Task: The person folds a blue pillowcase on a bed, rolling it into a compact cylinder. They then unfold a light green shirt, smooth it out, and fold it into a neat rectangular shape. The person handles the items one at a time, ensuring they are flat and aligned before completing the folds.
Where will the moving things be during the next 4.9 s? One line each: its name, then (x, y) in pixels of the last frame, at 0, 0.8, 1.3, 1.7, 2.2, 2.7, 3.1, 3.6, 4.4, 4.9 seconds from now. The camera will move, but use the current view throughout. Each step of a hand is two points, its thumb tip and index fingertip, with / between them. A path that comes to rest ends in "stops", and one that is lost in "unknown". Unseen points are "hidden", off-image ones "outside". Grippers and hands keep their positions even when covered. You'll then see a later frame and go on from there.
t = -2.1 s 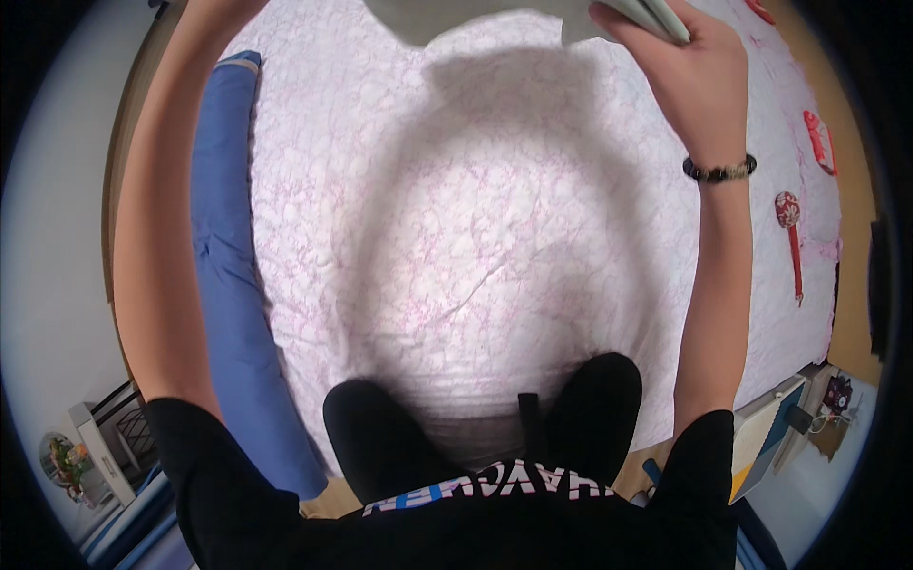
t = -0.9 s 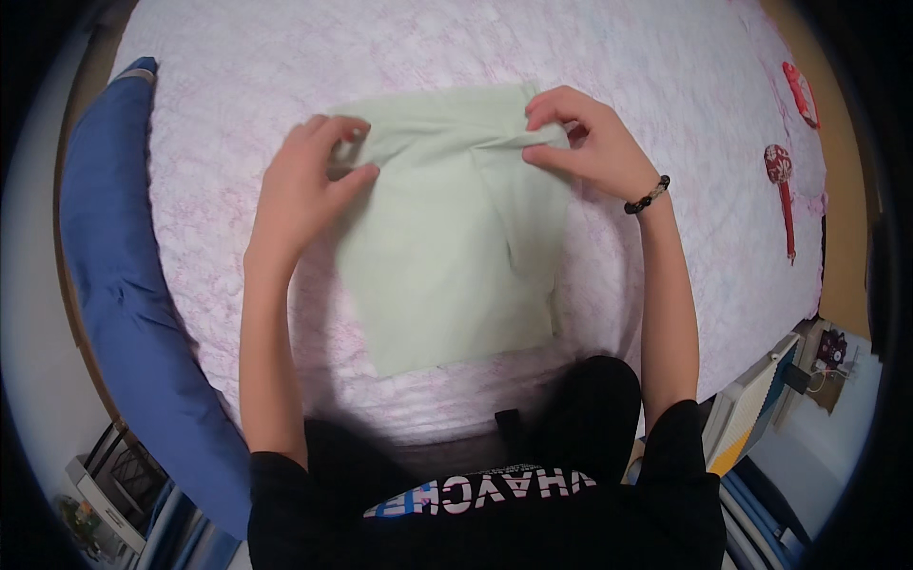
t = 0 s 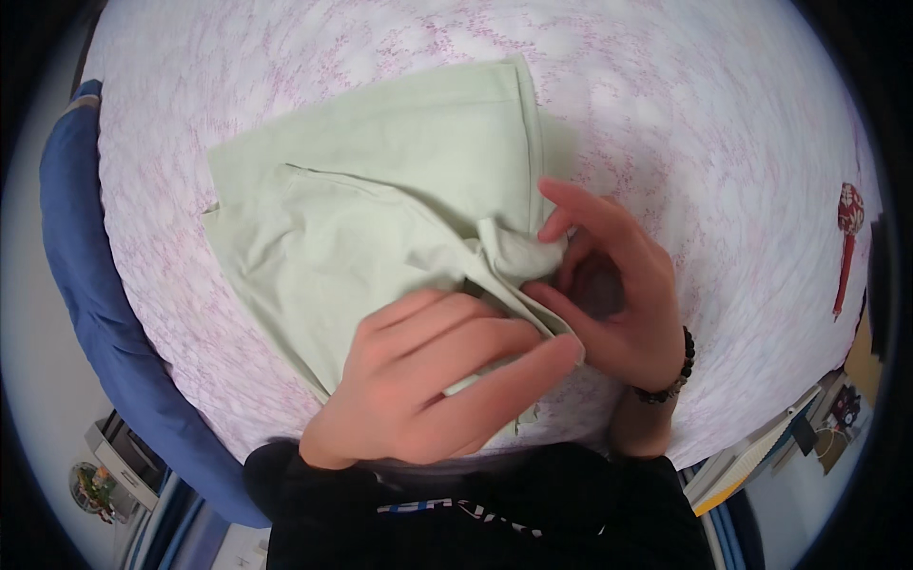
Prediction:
light green shirt: (392, 221) (409, 279) (383, 259) (396, 280) (413, 294) (423, 256) (406, 266) (382, 265) (398, 262) (397, 264)
left hand: (520, 366)/(547, 336) (443, 446)/(435, 445) (407, 385)/(406, 329) (333, 235)/(323, 171) (303, 194)/(292, 183) (289, 185)/(278, 154) (296, 178)/(294, 138) (238, 203)/(237, 201) (252, 154)/(252, 151) (251, 178)/(249, 160)
right hand: (540, 294)/(544, 203) (655, 389)/(644, 219) (455, 359)/(451, 290) (548, 281)/(560, 256) (565, 190)/(583, 183) (560, 188)/(549, 120) (540, 141)/(518, 81) (522, 140)/(528, 107) (553, 106)/(574, 52) (565, 125)/(583, 93)

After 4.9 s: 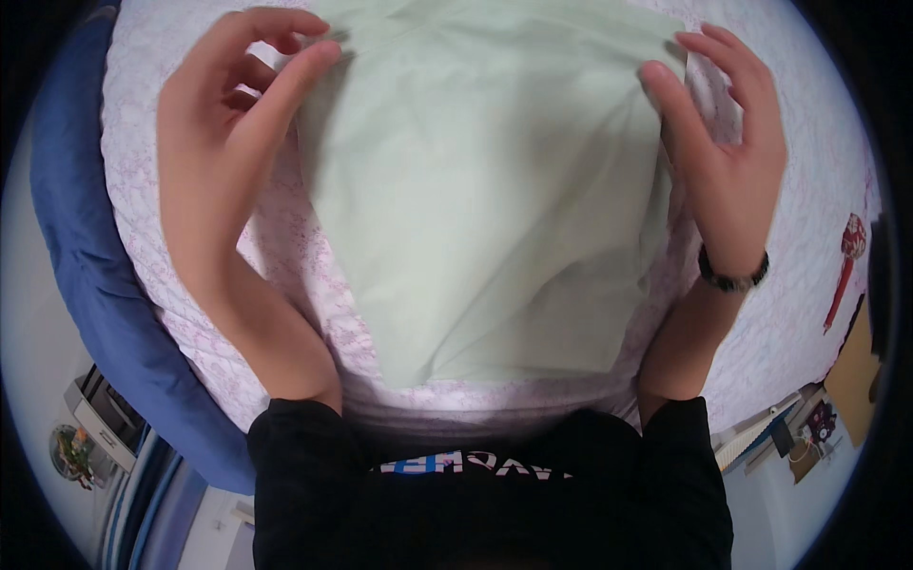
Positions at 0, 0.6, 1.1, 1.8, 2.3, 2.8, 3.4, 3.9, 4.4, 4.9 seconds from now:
light green shirt: (488, 178) (500, 222) (508, 210) (484, 193) (486, 199) (480, 215) (487, 204) (487, 205) hidden (481, 206)
left hand: (321, 58)/(321, 39) (500, 92)/(488, 7) (458, 56)/outside (386, 362)/(395, 341) (381, 361)/(396, 351) (436, 339)/(445, 265) (353, 202)/(291, 139) (377, 100)/(380, 78) unknown
right hand: (661, 82)/(679, 61) (581, 366)/(567, 352) (613, 364)/(598, 350) (528, 341)/(529, 338) (532, 368)/(533, 366) (544, 308)/(543, 251) (603, 234)/(665, 186) (588, 135)/(587, 110) unknown

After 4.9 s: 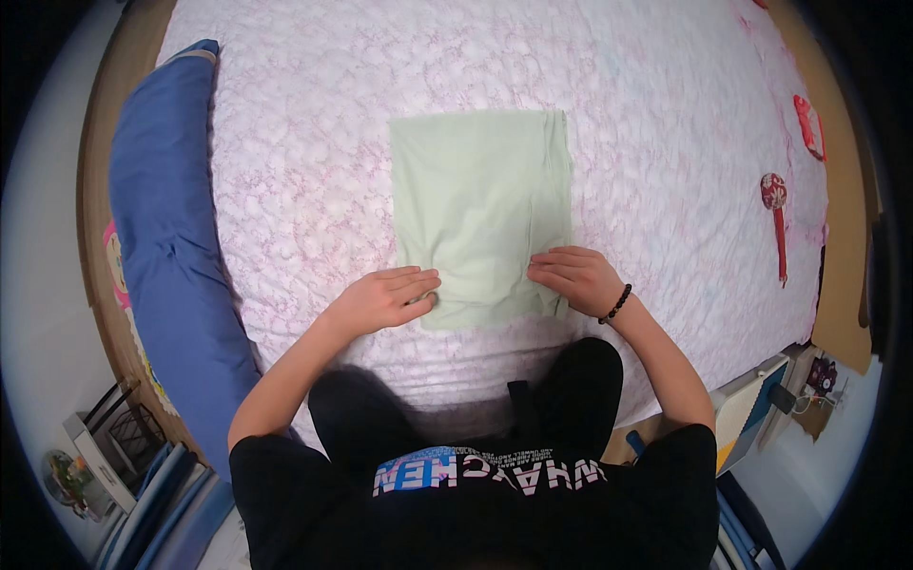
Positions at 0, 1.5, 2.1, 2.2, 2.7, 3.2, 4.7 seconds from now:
light green shirt: (481, 217) (477, 171) (481, 177) (474, 180) (468, 182) (470, 179) (486, 184)
left hand: (415, 305)/(422, 300) (414, 109)/(415, 89) (402, 299)/(404, 278) (426, 315)/(431, 290) (441, 283)/(454, 267) (439, 272)/(444, 261) (527, 146)/(534, 125)
right hand: (556, 279)/(533, 275) (538, 93)/(545, 87) (563, 269)/(543, 249) (557, 276)/(552, 252) (529, 242)/(555, 254) (549, 237)/(562, 239) (567, 176)/(579, 170)

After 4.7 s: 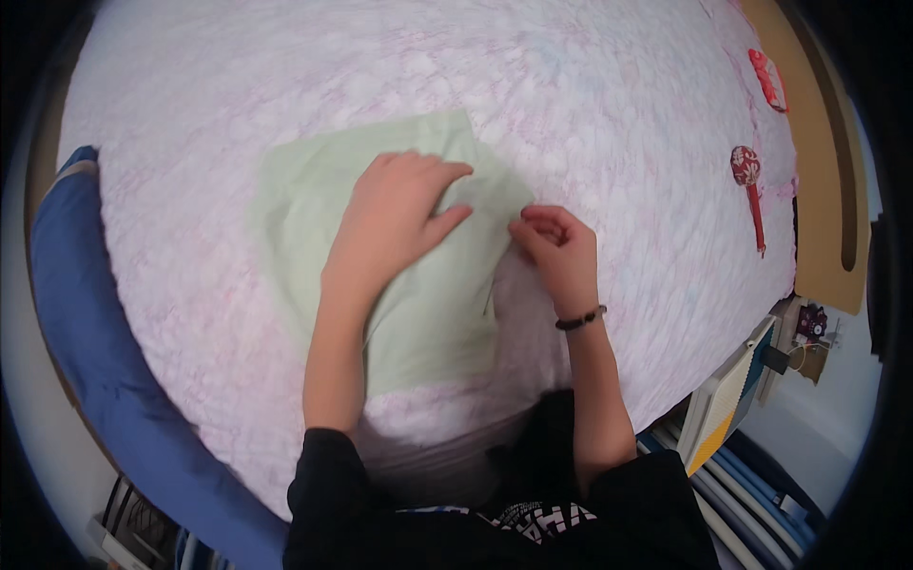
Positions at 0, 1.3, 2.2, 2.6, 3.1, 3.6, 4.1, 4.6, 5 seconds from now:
light green shirt: (414, 256) (397, 253) (382, 262) (387, 259) (391, 253) (391, 245) (386, 257) (390, 263) (396, 257)
left hand: (457, 204)/(462, 172) (394, 189)/(396, 155) (341, 195)/(360, 185) (315, 180)/(315, 153) (315, 186)/(299, 167) (439, 323)/(413, 274) (412, 347)/(413, 324) (416, 199)/(430, 173) (397, 197)/(389, 178)
right hand: (515, 219)/(529, 204) (438, 241)/(423, 234) (426, 252)/(401, 236) (452, 223)/(480, 215) (469, 219)/(473, 187) (463, 221)/(457, 171) (490, 220)/(499, 208) (456, 260)/(466, 238) (460, 244)/(463, 220)

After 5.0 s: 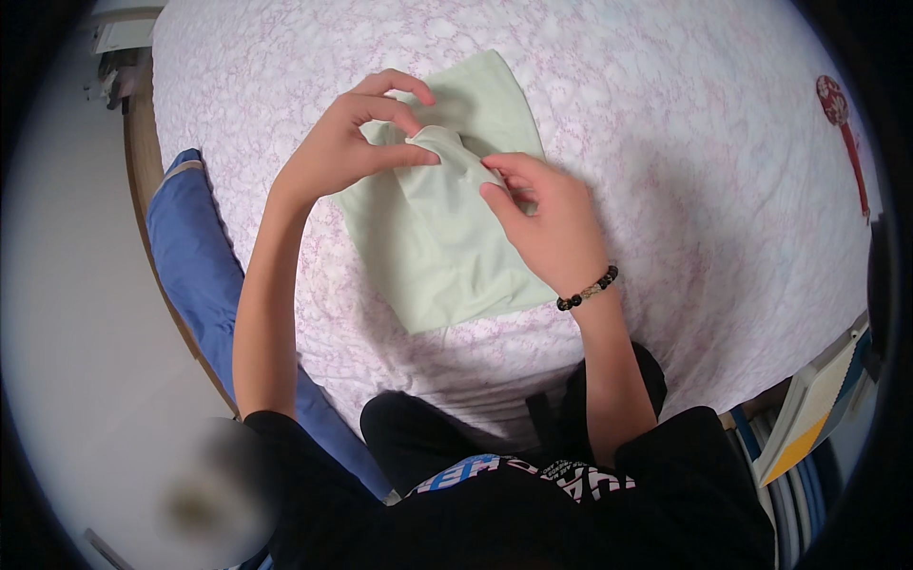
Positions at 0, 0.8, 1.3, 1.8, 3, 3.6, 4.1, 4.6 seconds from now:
light green shirt: (442, 202) (448, 201) (454, 214) (464, 211) (453, 210) (460, 214) (466, 205) (312, 136)
left hand: (425, 152)/(413, 138) (464, 106)/(459, 101) (486, 98)/(473, 93) (517, 109)/(509, 101) (432, 328)/(433, 311) (429, 315)/(422, 295) (381, 157)/(386, 150) (241, 269)/(233, 231)
right hand: (490, 185)/(494, 163) (511, 256)/(534, 257) (533, 286)/(562, 283) (534, 225)/(561, 231) (555, 286)/(547, 286) (558, 282)/(565, 267) (487, 137)/(498, 114) (509, 142)/(512, 86)

